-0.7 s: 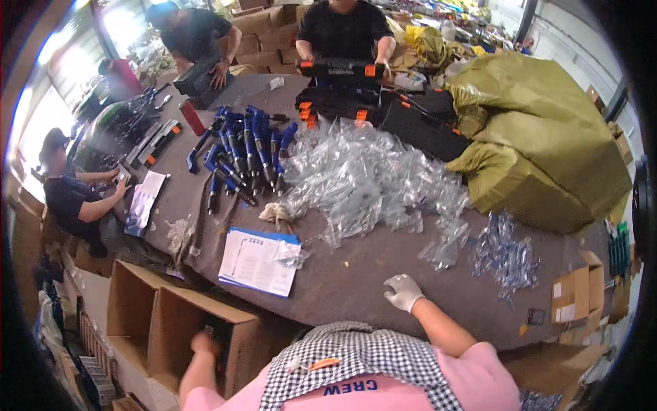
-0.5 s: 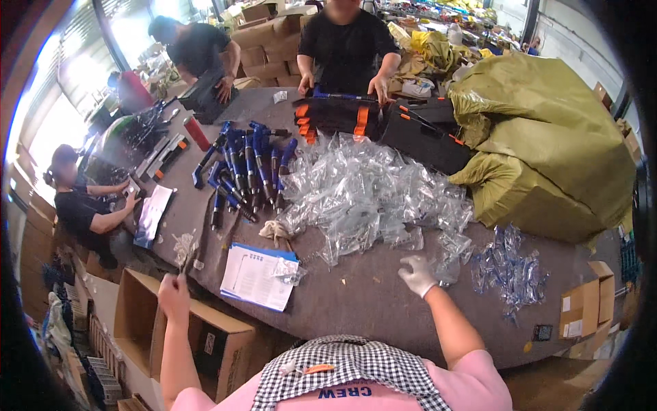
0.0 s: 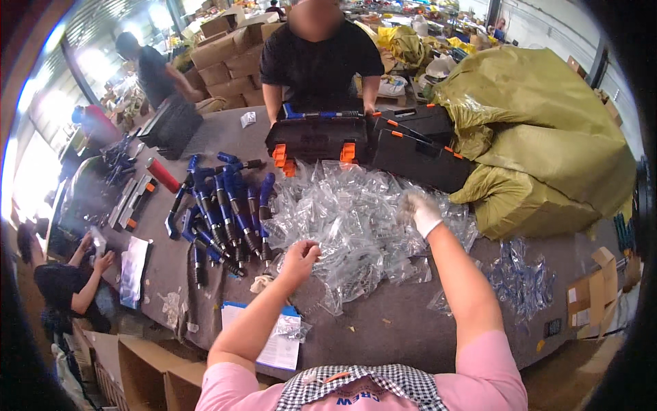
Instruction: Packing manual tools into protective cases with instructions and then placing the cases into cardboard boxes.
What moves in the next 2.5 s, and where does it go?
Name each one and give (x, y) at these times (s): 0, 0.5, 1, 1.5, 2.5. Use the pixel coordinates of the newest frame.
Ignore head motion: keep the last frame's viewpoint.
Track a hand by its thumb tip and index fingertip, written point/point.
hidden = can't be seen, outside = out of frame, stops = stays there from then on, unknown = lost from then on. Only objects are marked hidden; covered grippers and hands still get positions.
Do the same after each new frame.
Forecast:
stack of open black tool cases with orange latches and a blue tool: (318, 140) (318, 140) (318, 140) (316, 145) (330, 235)
left hand: (316, 247)/(316, 245) (305, 222)/(304, 224) (290, 154)/(293, 172) (282, 166)/(299, 164) (246, 257)/(256, 249)
right hand: (409, 193)/(404, 194) (409, 161)/(401, 166) (403, 140)/(393, 147) (365, 148)/(354, 143) (364, 221)/(351, 222)

